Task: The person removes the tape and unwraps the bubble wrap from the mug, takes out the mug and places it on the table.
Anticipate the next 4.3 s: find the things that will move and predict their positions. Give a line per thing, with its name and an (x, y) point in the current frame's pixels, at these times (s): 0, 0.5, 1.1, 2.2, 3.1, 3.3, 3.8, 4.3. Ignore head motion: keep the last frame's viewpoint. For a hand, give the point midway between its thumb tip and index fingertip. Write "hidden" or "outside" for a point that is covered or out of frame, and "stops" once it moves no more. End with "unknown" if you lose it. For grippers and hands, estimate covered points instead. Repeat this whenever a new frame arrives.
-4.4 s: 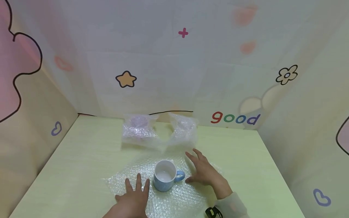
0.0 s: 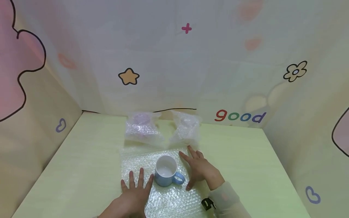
left hand: (155, 192) (153, 189) (151, 186) (148, 168) (150, 167) (151, 166) (149, 167) (146, 183)
right hand: (184, 166) (185, 167) (186, 169) (187, 168) (187, 167) (187, 166) (188, 167) (190, 176)

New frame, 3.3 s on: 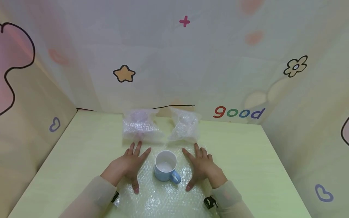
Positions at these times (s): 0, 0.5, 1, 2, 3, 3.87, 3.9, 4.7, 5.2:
left hand: (149, 164) (148, 165) (145, 182) (143, 187) stops
right hand: (186, 164) (187, 165) (189, 174) (191, 180) stops

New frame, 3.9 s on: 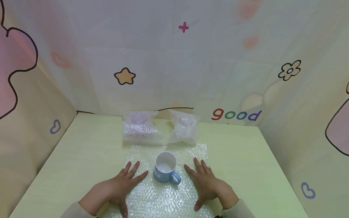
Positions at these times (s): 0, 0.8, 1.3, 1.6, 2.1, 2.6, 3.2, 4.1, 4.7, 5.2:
left hand: (144, 187) (144, 187) (145, 187) (144, 187) (142, 187) (140, 187) (144, 174) (167, 163) stops

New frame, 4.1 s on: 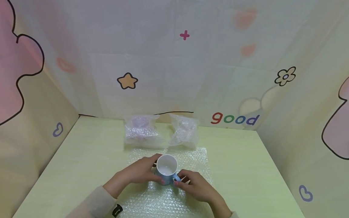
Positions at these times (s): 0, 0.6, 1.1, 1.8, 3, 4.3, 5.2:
blue mug: (167, 170) (167, 170) (168, 168) (172, 162) (190, 151) (212, 138) (220, 133)
left hand: (168, 166) (169, 165) (170, 164) (175, 158) (192, 146) (211, 133) (216, 131)
right hand: (176, 178) (177, 178) (178, 176) (183, 171) (198, 158) (221, 142) (227, 136)

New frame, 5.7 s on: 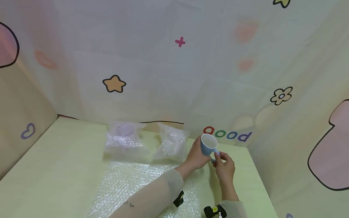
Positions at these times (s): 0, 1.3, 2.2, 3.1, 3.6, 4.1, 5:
left hand: (206, 144) (205, 144) (189, 129) (167, 131) (169, 134) stops
right hand: (215, 150) (215, 146) (203, 139) (185, 137) (182, 137) stops

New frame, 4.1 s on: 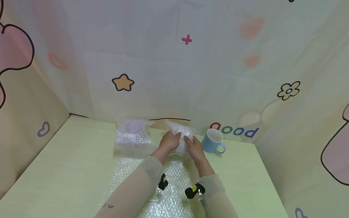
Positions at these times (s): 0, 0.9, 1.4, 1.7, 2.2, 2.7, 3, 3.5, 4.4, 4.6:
bubble-wrapped white mug: (181, 138) (181, 138) (182, 135) (184, 134) (184, 141) (180, 153) (176, 162) (172, 173) (165, 183) (164, 184)
left hand: (178, 132) (177, 131) (179, 128) (180, 127) (181, 138) (176, 149) (172, 158) (168, 169) (163, 185) (162, 186)
right hand: (188, 134) (188, 134) (189, 131) (191, 131) (193, 135) (189, 144) (185, 150) (180, 158) (174, 164) (172, 164)

